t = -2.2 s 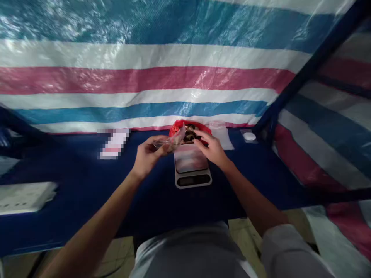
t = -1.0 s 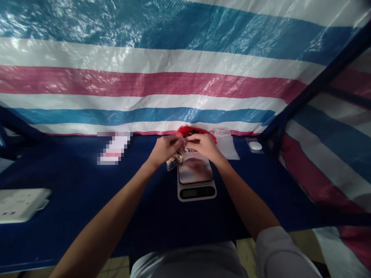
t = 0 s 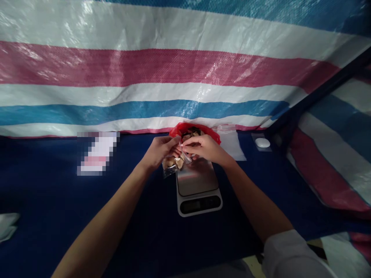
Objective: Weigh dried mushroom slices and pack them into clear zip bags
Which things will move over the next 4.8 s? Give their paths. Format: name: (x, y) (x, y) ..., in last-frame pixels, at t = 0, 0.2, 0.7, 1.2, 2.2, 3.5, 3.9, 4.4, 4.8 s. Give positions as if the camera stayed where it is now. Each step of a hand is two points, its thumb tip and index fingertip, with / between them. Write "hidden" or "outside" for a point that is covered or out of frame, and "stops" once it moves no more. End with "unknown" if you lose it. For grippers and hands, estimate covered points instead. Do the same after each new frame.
clear zip bag: (176, 161) (176, 163) (177, 163) (178, 163) (177, 162) (178, 159) (175, 158) (181, 147) (186, 137)
portion of dried mushroom slices: (173, 164) (173, 165) (175, 166) (176, 165) (173, 164) (175, 161) (171, 161) (180, 149) (184, 139)
left hand: (185, 137)/(182, 147) (187, 138)/(183, 147) (188, 144)/(184, 147) (190, 144)/(184, 148) (185, 148)/(182, 152) (177, 146)/(173, 149) (173, 147)/(170, 146) (179, 163)/(183, 149) (179, 153)/(177, 143)
right hand: (182, 149)/(179, 149) (181, 152)/(177, 150) (183, 150)/(180, 149) (184, 151)/(183, 154) (186, 149)/(186, 150) (192, 145)/(191, 145) (192, 146)/(191, 148) (194, 138)/(192, 139) (201, 129)/(198, 125)

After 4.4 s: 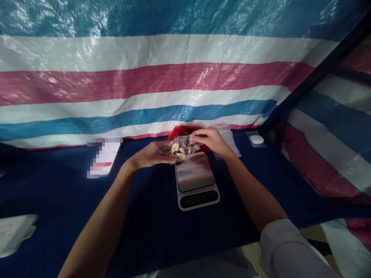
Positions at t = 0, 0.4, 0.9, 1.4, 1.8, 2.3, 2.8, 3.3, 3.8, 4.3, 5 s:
clear zip bag: (179, 148) (182, 138) (175, 131) (171, 126) (174, 124) (175, 123) (174, 123) (175, 123) (175, 121) (178, 119) (178, 125)
portion of dried mushroom slices: (177, 149) (180, 140) (177, 131) (166, 126) (171, 123) (170, 120) (169, 121) (170, 122) (171, 121) (173, 119) (173, 125)
left hand: (177, 161)/(180, 149) (176, 152)/(175, 144) (171, 135)/(167, 129) (166, 129)/(164, 126) (173, 124)/(171, 113) (173, 121)/(173, 117) (170, 114)/(170, 114) (171, 110)/(171, 115) (172, 107)/(171, 112) (177, 102)/(174, 110) (179, 109)/(175, 116)
right hand: (189, 138)/(188, 139) (194, 130)/(192, 126) (190, 126)/(189, 127) (189, 124)/(187, 123) (188, 128)/(186, 131) (190, 127)/(189, 131) (191, 127)/(189, 131) (187, 129)/(185, 132) (189, 127)/(188, 130) (193, 125)/(191, 127) (189, 131)/(188, 134)

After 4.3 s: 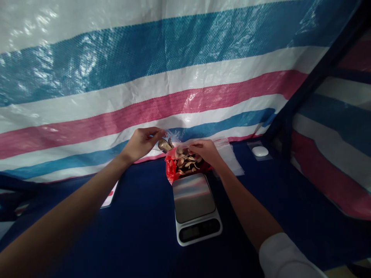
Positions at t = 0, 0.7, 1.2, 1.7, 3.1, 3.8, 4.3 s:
portion of dried mushroom slices: (166, 146) (168, 151) (170, 146) (166, 145) (178, 155) (179, 155) (182, 157)
left hand: (166, 132)/(167, 137) (171, 136)/(169, 142) (168, 131)/(169, 135) (162, 132)/(164, 136) (168, 145)/(169, 148) (167, 139)/(167, 143) (171, 144)/(171, 147)
right hand: (188, 147)/(187, 149) (186, 153)/(185, 157) (187, 148)/(185, 151) (178, 147)/(177, 151) (190, 154)/(190, 157) (189, 151)/(190, 154) (191, 154)/(192, 157)

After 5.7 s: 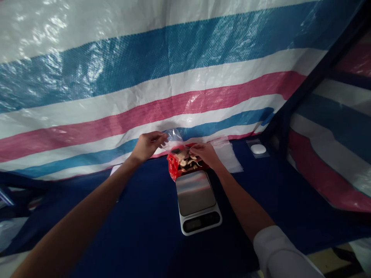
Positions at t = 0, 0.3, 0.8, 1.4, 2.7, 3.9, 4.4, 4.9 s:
clear zip bag: (176, 143) (175, 141) (174, 140) (178, 138) (179, 141) (174, 145) (179, 160) (183, 165)
left hand: (168, 137)/(167, 141) (165, 135)/(165, 138) (165, 137)/(165, 139) (171, 133)/(170, 137) (167, 134)/(168, 137) (159, 140)/(160, 142) (166, 160)/(166, 154) (172, 166)/(173, 166)
right hand: (189, 150)/(190, 152) (189, 146)/(188, 147) (190, 146)/(189, 146) (190, 144)/(191, 145) (192, 149)/(194, 151) (191, 148)/(192, 150) (193, 155)/(195, 157) (197, 162)/(198, 158)

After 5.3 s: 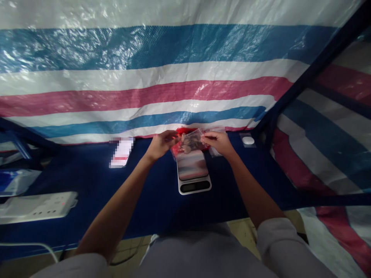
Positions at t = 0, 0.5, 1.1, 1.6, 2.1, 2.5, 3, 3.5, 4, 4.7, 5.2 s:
clear zip bag: (190, 141) (208, 138) (222, 139) (221, 140) (219, 139) (219, 140) (220, 140) stops
left hand: (182, 140)/(181, 136) (205, 137)/(203, 139) (215, 142)/(218, 138) (221, 156)/(222, 155) (220, 155)/(220, 155) (218, 155)/(219, 154) (223, 156)/(221, 153) (200, 152)/(201, 148) (167, 160)/(166, 152) (170, 161)/(167, 151) (170, 161)/(167, 151)
right hand: (201, 139)/(200, 139) (215, 138)/(214, 134) (227, 127)/(227, 128) (226, 131)/(223, 129) (219, 140)/(215, 137) (217, 141)/(213, 137) (220, 138)/(215, 135) (218, 152)/(214, 147) (213, 157)/(210, 151) stops

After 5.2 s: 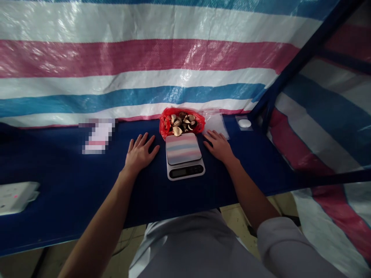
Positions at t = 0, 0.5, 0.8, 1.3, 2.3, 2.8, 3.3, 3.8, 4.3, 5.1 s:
clear zip bag: (216, 125) (216, 125) (216, 125) (216, 125) (211, 127) (211, 126) (188, 125) (171, 128) (146, 133) (158, 133)
left hand: (157, 147)/(154, 136) (157, 147)/(154, 137) (157, 147)/(153, 137) (155, 142)/(152, 134) (154, 139)/(151, 130) (152, 137)/(151, 130) (171, 126)/(173, 124) (157, 119)/(154, 121) (150, 118)/(151, 118) (161, 116)/(162, 129)
right hand: (205, 142)/(202, 136) (205, 142)/(202, 136) (205, 142)/(202, 136) (206, 139)/(203, 133) (209, 129)/(207, 128) (214, 120)/(212, 119) (187, 120)/(186, 120) (174, 121)/(175, 121) (163, 112)/(163, 111) (168, 123)/(166, 126)

